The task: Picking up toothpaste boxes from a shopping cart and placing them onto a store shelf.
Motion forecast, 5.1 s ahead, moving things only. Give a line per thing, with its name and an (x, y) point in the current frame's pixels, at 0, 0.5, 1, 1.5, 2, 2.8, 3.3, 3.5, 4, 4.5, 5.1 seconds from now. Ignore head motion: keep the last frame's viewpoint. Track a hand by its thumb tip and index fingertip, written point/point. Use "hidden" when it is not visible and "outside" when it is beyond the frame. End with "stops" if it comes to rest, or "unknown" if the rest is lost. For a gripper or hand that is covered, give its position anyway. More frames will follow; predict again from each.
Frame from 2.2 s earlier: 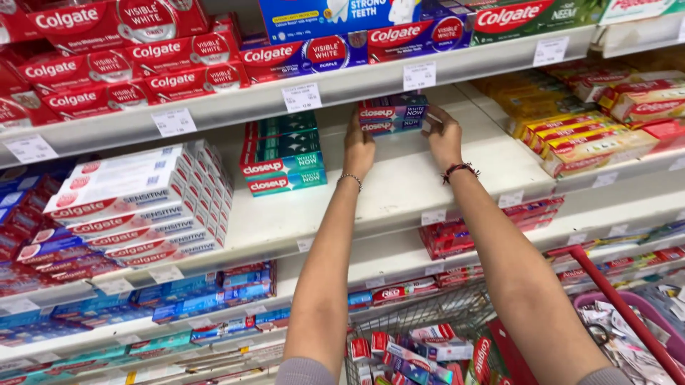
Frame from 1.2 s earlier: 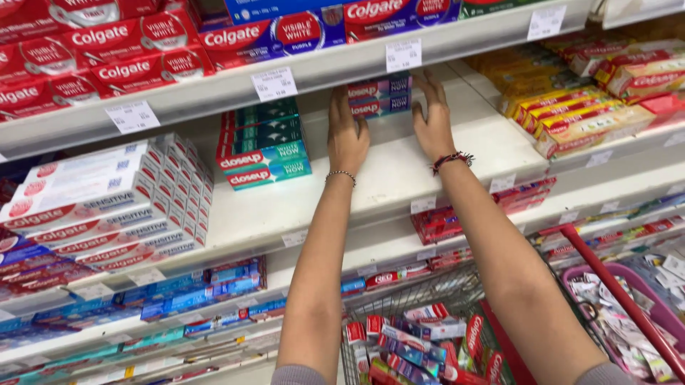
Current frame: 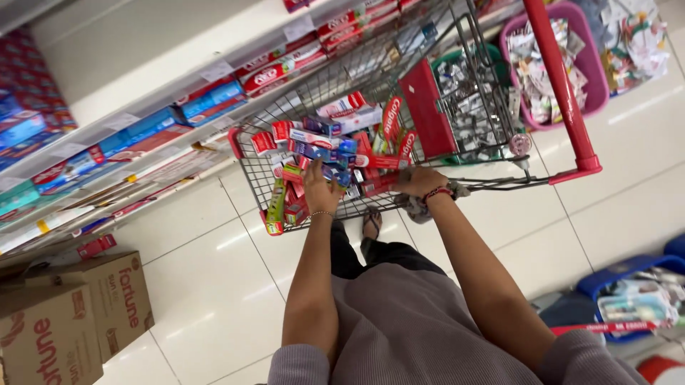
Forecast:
grey patterned cloth: (426, 197) (426, 203) (422, 203) (380, 175) (365, 225) (371, 235) (357, 253) (340, 243) (346, 236) (443, 240) (412, 189)
purple Closeup toothpaste box: (319, 153) (325, 163) (323, 163) (347, 163) (346, 165) (349, 172) (336, 159) (355, 148) (355, 139) (361, 142) (328, 148)
left hand: (334, 178)/(320, 158) (305, 148)/(281, 158) (302, 137)/(295, 137) (339, 171)/(337, 157) (340, 174)/(330, 153) (316, 171)/(315, 158) (304, 161)/(318, 159) (315, 155)/(332, 161) (319, 151)/(337, 158) (322, 148)/(342, 159) (292, 157)/(313, 163)
right hand: (394, 194)/(410, 179) (410, 183)/(415, 178) (412, 179)/(411, 174) (379, 160)/(378, 154) (373, 157)/(367, 141) (385, 149)/(387, 140) (392, 148)/(386, 134) (325, 187)/(321, 169) (339, 181)/(332, 165) (499, 171)/(506, 160) (404, 163)/(407, 144)

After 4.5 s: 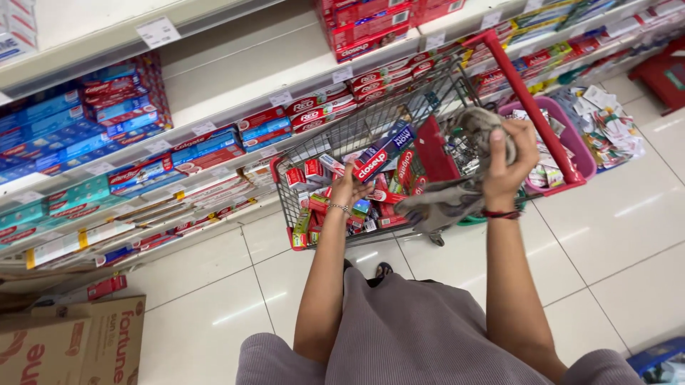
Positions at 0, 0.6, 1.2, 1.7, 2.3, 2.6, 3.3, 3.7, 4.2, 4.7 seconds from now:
grey patterned cloth: (458, 176) (424, 205) (442, 219) (442, 219) (442, 219) (442, 219) (442, 219) (442, 219) (442, 219) (442, 207)
purple Closeup toothpaste box: (383, 152) (357, 157) (362, 146) outside outside outside outside outside hidden hidden
left hand: (351, 160)/(365, 175) (326, 166)/(340, 178) (322, 148)/(337, 166) outside outside outside outside outside (348, 169)/(347, 152) (338, 198)/(324, 197)
right hand: (493, 132)/(497, 128) (416, 188)/(417, 174) (391, 139)/(391, 109) outside outside outside outside outside (398, 164)/(406, 138) (414, 204)/(422, 198)

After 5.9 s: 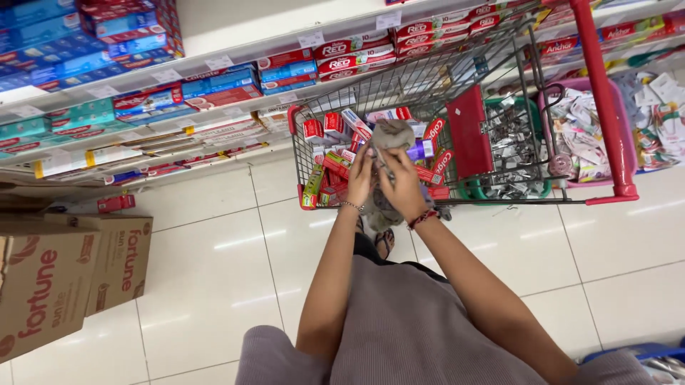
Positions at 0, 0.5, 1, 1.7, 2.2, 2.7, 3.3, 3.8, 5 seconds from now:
grey patterned cloth: (392, 166) (400, 190) (382, 194) (375, 202) (479, 205) (427, 197) (420, 228) stops
purple Closeup toothpaste box: (401, 153) (372, 150) (369, 162) (363, 152) (369, 159) (360, 159) (346, 123) outside outside
left hand: (370, 154)/(371, 141) (337, 148)/(347, 142) (328, 158)/(339, 148) (316, 150)/(333, 153) (328, 152)/(343, 159) (321, 154)/(334, 159) (297, 121)/(318, 120) outside outside
right hand: (383, 168)/(382, 147) (409, 135)/(412, 126) (417, 135)/(418, 132) (402, 168)/(417, 154) (498, 161)/(505, 160) (422, 186)/(430, 177) (372, 128)/(380, 98) outside outside

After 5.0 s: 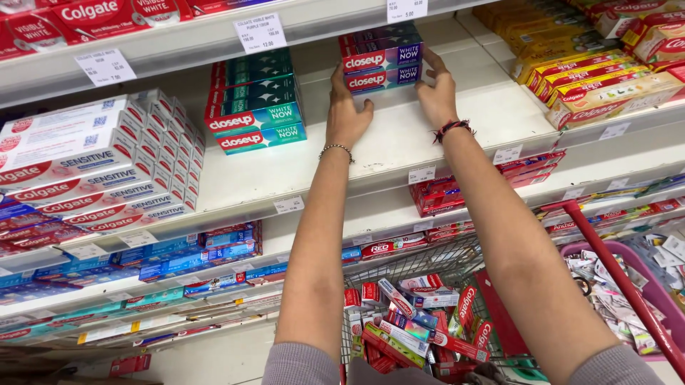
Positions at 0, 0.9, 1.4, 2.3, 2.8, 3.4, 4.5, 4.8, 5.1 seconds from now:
grey patterned cloth: (487, 378) (487, 378) (487, 378) outside (462, 380) (446, 357) outside outside outside
purple Closeup toothpaste box: hidden hidden hidden (410, 316) (408, 317) (406, 320) (388, 328) (402, 320) (394, 332)
left hand: (368, 102)/(339, 60) (408, 205)/(414, 182) (403, 332)/(401, 310) (431, 331)/(392, 313) (395, 321)/(378, 317) (386, 328)/(376, 315) (365, 330)/(376, 316) (368, 328)/(378, 316) (371, 344)/(375, 322)
right hand: (420, 84)/(424, 46) (427, 198)/(433, 170) (457, 340)/(486, 314) (460, 381)/(471, 378) (468, 370)/(471, 363) (449, 326)/(447, 319) (421, 340)/(417, 318) (395, 364)/(390, 341) (432, 334)/(429, 318)

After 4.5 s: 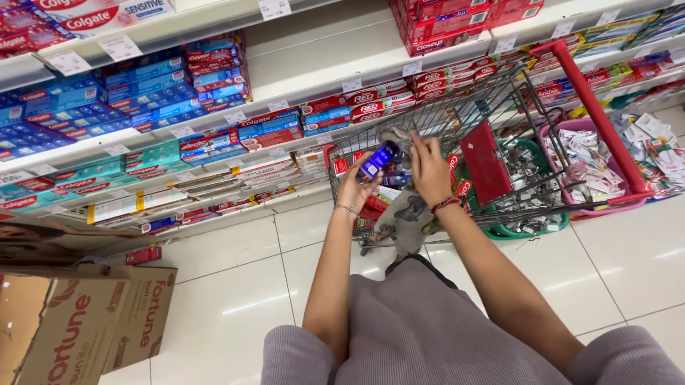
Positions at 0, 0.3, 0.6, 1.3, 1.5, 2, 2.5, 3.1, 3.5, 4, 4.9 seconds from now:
grey patterned cloth: (407, 209) (396, 211) (413, 201) (415, 209) (456, 203) (456, 201) (473, 218) stops
purple Closeup toothpaste box: (379, 160) (391, 152) (384, 157) (413, 142) (382, 138) (353, 146) (375, 119) outside outside outside outside
left hand: (359, 162)/(368, 152) (362, 159)/(371, 153) (364, 165)/(368, 153) (385, 159)/(394, 163) (369, 163)/(379, 166) (372, 164)/(362, 147) (392, 139)/(386, 129) outside outside outside outside
right hand: (408, 153)/(405, 134) (385, 170)/(381, 150) (418, 144)/(416, 132) (436, 161)/(430, 154) (479, 156)/(468, 154) (448, 195)/(453, 193) (416, 113)/(402, 125) outside outside outside outside

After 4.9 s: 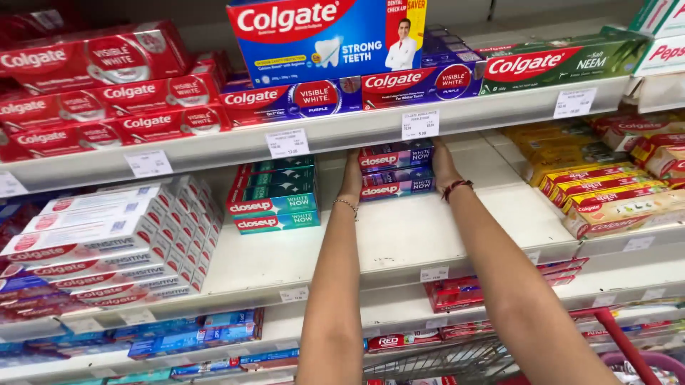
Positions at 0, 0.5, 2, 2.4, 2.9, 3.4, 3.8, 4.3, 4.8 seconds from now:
purple Closeup toothpaste box: (395, 147) (374, 155) (366, 154) (368, 158) hidden hidden hidden hidden hidden
purple Closeup toothpaste box: (397, 174) (376, 183) (379, 177) (370, 186) hidden hidden hidden hidden hidden
purple Closeup toothpaste box: (396, 159) (375, 168) (374, 165) (369, 172) hidden hidden hidden hidden hidden
purple Closeup toothpaste box: (397, 188) (377, 197) (380, 190) (371, 199) hidden hidden hidden hidden hidden
left hand: (355, 142)/(360, 137) (336, 151)/(330, 141) (368, 197)/(356, 164) (407, 239)/(390, 204) (423, 365)/(428, 339) outside outside/(424, 365) (417, 384)/(420, 369) outside
right hand: (434, 132)/(416, 133) (409, 145)/(396, 145) (413, 146)/(400, 149) (420, 225)/(422, 201) (460, 362)/(458, 340) outside outside outside outside

